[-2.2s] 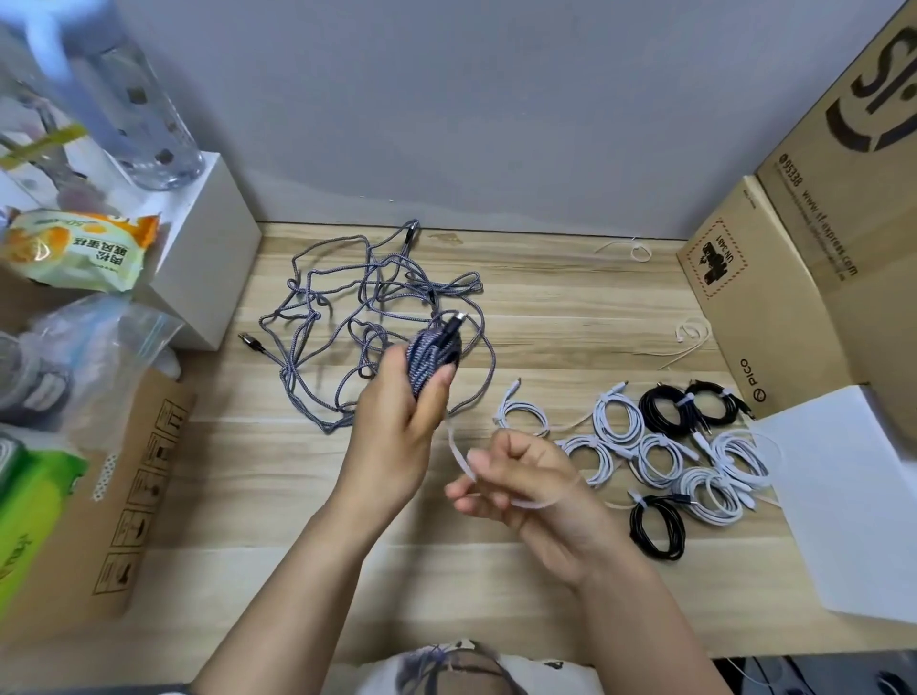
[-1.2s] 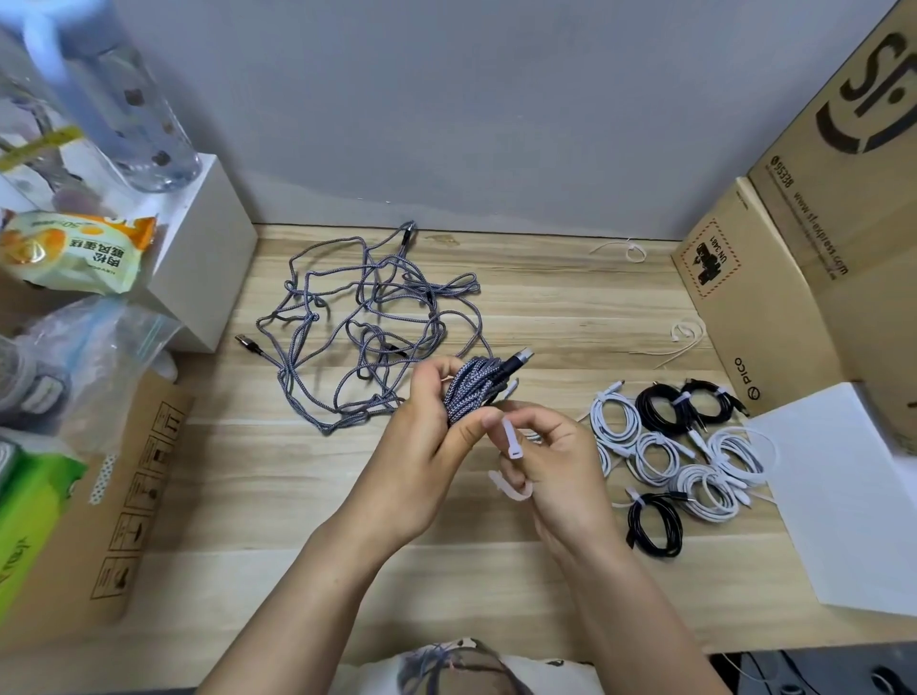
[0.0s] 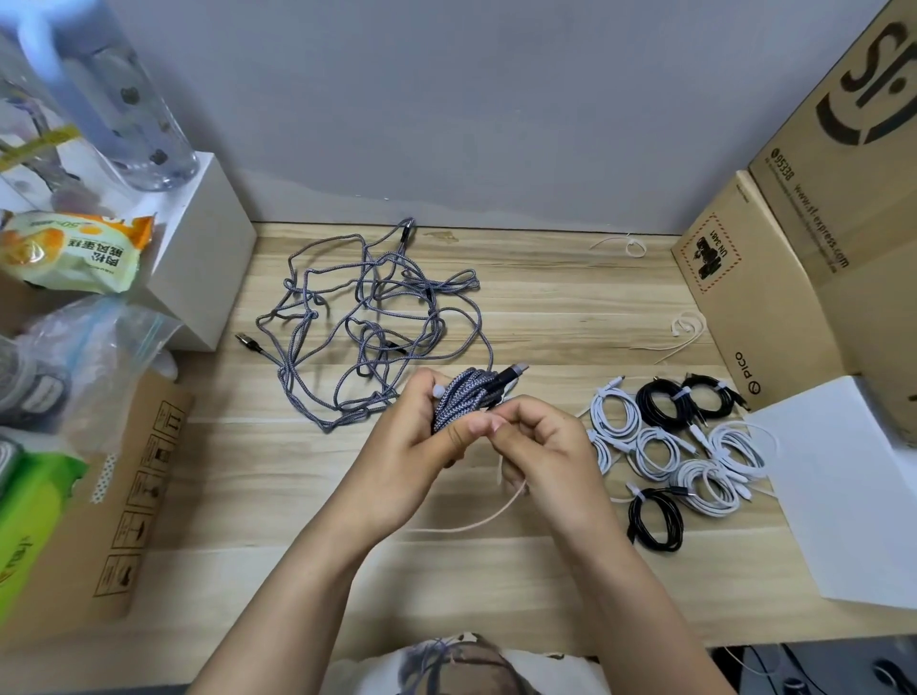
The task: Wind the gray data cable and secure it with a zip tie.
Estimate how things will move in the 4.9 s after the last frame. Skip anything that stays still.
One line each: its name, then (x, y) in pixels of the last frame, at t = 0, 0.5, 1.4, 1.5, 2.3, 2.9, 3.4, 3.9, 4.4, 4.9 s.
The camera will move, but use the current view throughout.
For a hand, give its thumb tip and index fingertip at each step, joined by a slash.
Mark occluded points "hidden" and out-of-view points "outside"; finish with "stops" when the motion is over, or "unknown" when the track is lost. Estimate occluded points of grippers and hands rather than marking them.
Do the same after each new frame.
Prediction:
coiled gray braided cable: (467, 396) (470, 402) (461, 405) (468, 397) (479, 393) (472, 410) (484, 438) (461, 391) (450, 385) (496, 434)
white zip tie: (502, 507) (446, 419) (466, 395) (471, 394) (477, 393) (490, 396) (524, 473) (468, 405) (470, 404) (507, 405)
left hand: (488, 419)/(465, 407) (501, 424)/(466, 427) (505, 410)/(494, 394) (507, 399)/(483, 407) (491, 396)/(472, 421) (512, 434)/(495, 429) (527, 463)/(515, 436) (470, 398)/(472, 373) (479, 403)/(454, 381) (524, 402)/(537, 412)
right hand: (483, 414)/(486, 435) (489, 405)/(487, 403) (483, 401)/(467, 397) (486, 407)/(486, 418) (490, 398)/(511, 432) (498, 396)/(514, 429) (482, 411)/(496, 414) (471, 436)/(504, 457) (450, 430)/(454, 419) (584, 362)/(528, 382)

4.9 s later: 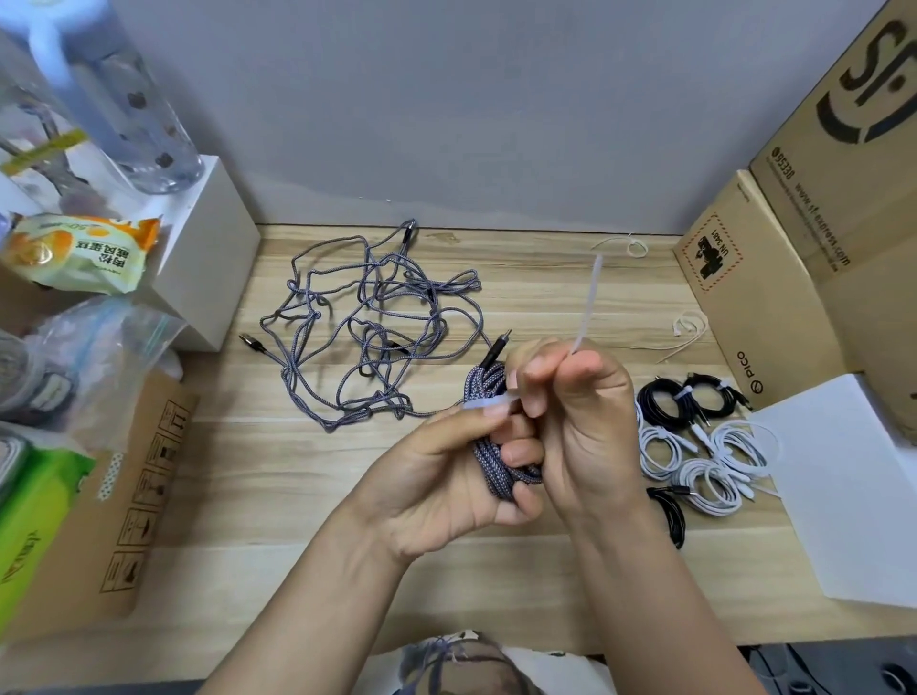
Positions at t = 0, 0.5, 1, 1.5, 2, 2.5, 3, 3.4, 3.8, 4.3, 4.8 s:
coiled gray braided cable: (494, 428) (496, 415) (511, 407) (493, 392) (493, 398) (476, 416) (457, 452) (478, 528) (525, 526) (568, 524) (572, 534)
white zip tie: hidden (521, 382) (538, 386) (495, 402) (485, 418) (477, 427) (461, 457) (452, 476) (551, 500) (584, 497) (584, 509)
left hand: (522, 397)/(535, 407) (527, 381)/(512, 408) (552, 410)/(533, 395) (501, 414)/(506, 396) (509, 435)/(520, 425) (506, 449)/(506, 443) (505, 470)/(493, 476) (515, 512)/(502, 537) (529, 517)/(489, 451) (548, 507)/(554, 513) (561, 515)/(556, 512)
right hand: (579, 356)/(525, 377) (618, 318)/(573, 351) (664, 309)/(636, 353) (552, 388)/(580, 423) (511, 418)/(546, 441) (485, 414)/(495, 400) (471, 428)/(474, 440) (455, 451)/(456, 441) (526, 501)/(523, 479) (566, 504)/(569, 487) (578, 495)/(584, 479)

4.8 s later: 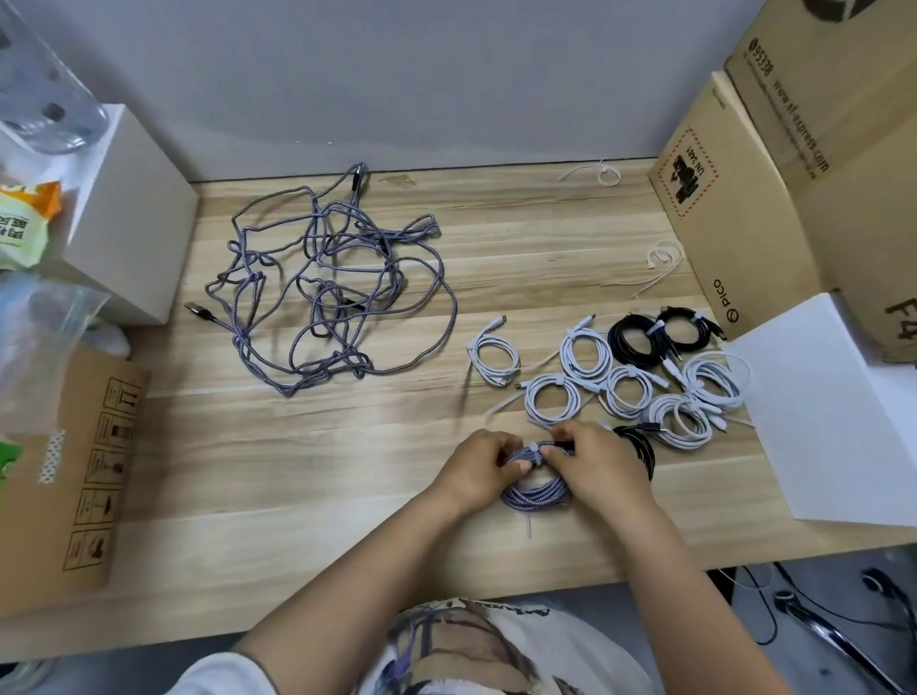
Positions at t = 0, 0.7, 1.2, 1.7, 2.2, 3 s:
coiled gray braided cable: (534, 479) hidden hidden hidden (489, 477) (489, 477)
white zip tie: (530, 456) hidden hidden hidden hidden (437, 500)
tangled gray braided cable: (331, 282) (331, 282) (331, 279) (314, 274) (301, 271) (287, 279)
left hand: (526, 461)/(523, 458) (232, 364)/(218, 354) (258, 343)/(236, 306) (247, 344)/(249, 338) (250, 335)/(248, 339) (305, 243)/(313, 234)
right hand: (542, 439)/(551, 423) (355, 380)/(353, 341) (352, 399)/(332, 350) (316, 326)/(285, 309) (254, 298)/(264, 280) (340, 231)/(343, 270)

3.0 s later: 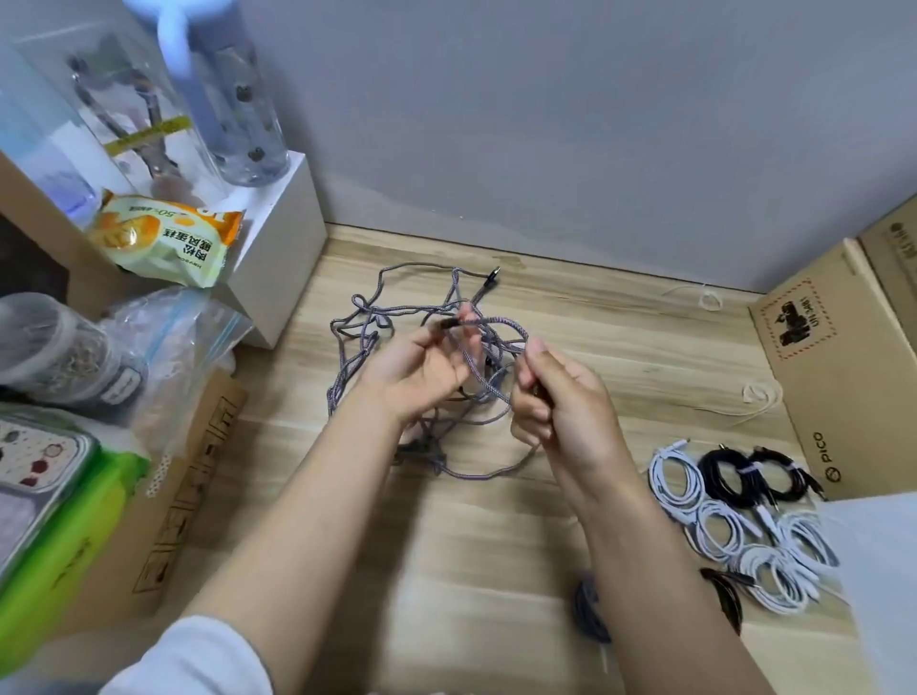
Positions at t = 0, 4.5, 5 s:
tangled gray braided cable: (444, 358) hidden (487, 349)

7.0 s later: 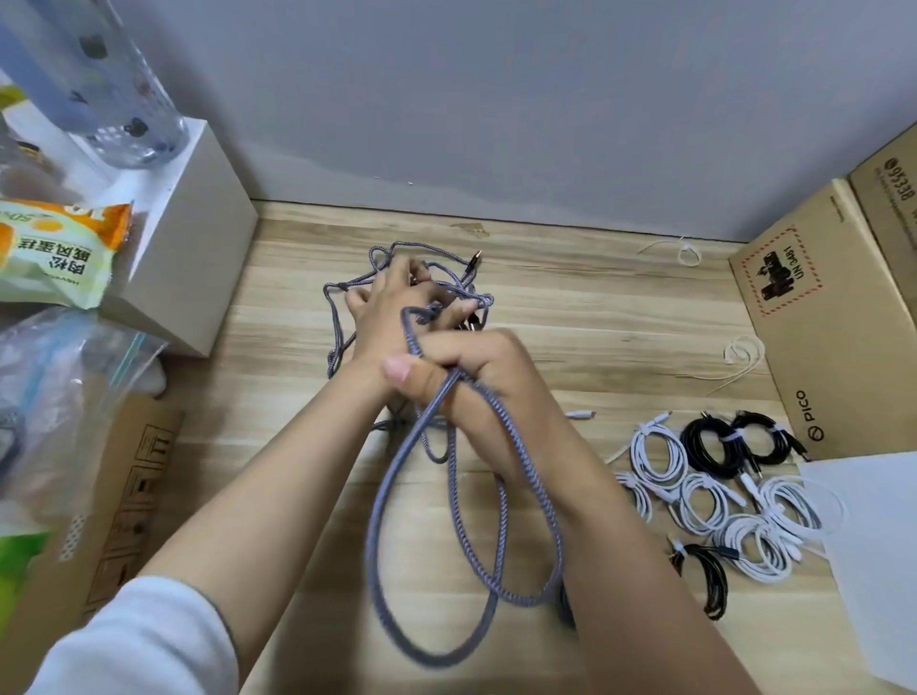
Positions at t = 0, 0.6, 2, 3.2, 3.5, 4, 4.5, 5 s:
tangled gray braided cable: (437, 373) (439, 352) (452, 361) (413, 337) (434, 372) (473, 366) (462, 372) (427, 328)
left hand: (467, 301)/(450, 303) (416, 246)/(419, 297) (442, 331)/(445, 375) (374, 299)/(379, 283) (342, 330)/(331, 316) (356, 320)/(348, 309) (406, 276)/(423, 268) (398, 269)/(400, 261)
right hand: (376, 355)/(389, 389) (457, 365)/(496, 428) (478, 312)/(484, 332) (408, 376)/(424, 414) (407, 376)/(450, 431) (505, 296)/(503, 336) (436, 348)/(453, 388) (451, 362)/(474, 399)

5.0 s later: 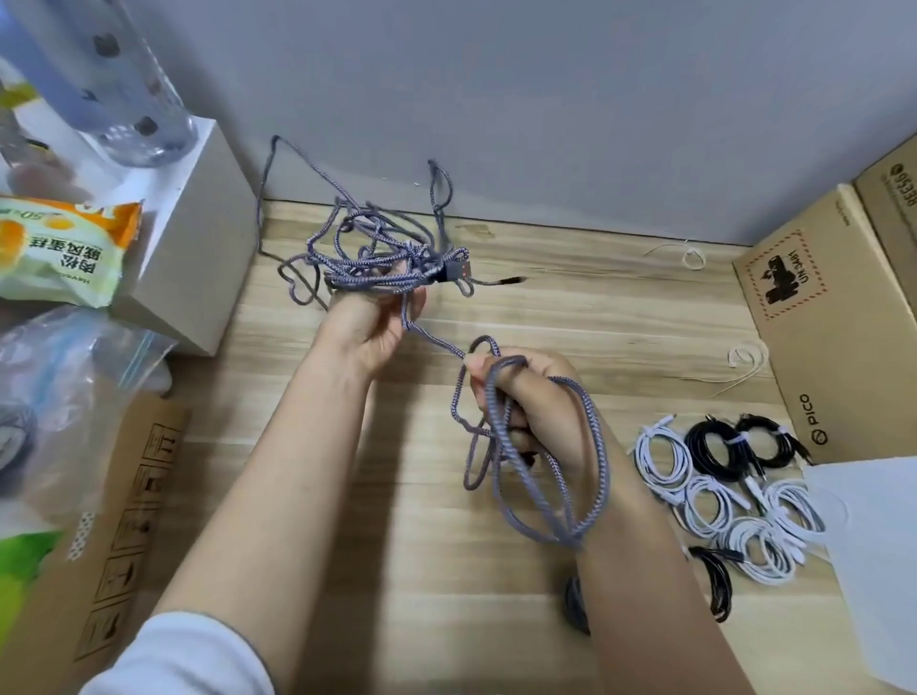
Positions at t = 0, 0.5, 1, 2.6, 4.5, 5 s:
tangled gray braided cable: (437, 330) (416, 332) (467, 360) (456, 323) (457, 389) (457, 377)
left hand: (406, 270)/(409, 262) (395, 293)/(395, 281) (416, 314)/(446, 347) (438, 292)/(451, 326) (349, 269)/(372, 282) (310, 266)/(326, 262)
right hand: (463, 364)/(487, 402) (411, 385)/(434, 439) (460, 345)/(477, 394) (425, 356)/(438, 386) unknown

